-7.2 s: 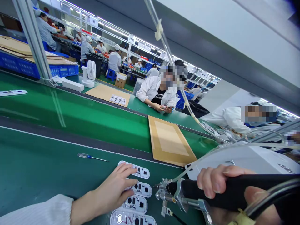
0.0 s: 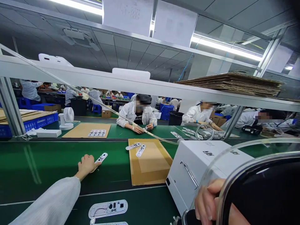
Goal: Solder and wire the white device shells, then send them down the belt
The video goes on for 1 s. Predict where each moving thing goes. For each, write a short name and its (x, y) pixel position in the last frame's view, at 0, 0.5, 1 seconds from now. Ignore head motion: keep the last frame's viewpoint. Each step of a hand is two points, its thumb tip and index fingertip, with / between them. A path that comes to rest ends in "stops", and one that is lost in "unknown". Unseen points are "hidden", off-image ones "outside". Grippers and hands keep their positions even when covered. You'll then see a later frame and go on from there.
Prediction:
black electric screwdriver with feed tube: hidden (204, 213) (152, 207)
white oval device shell: hidden (113, 178) outside

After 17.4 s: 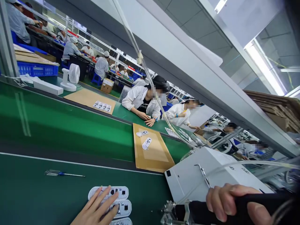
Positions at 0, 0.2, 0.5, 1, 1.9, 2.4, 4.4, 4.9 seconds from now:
black electric screwdriver with feed tube: hidden hidden (213, 203) (200, 195) (201, 196) (207, 211) hidden hidden
left hand: (113, 221)/(121, 206) (110, 224)/(121, 211) outside/(122, 224) outside/(120, 224) outside/(123, 216) outside/(123, 213) unknown

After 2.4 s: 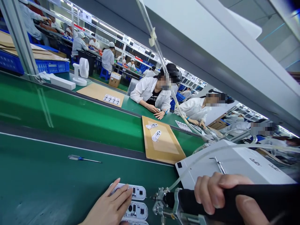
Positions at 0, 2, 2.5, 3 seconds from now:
black electric screwdriver with feed tube: (230, 203) hidden hidden outside

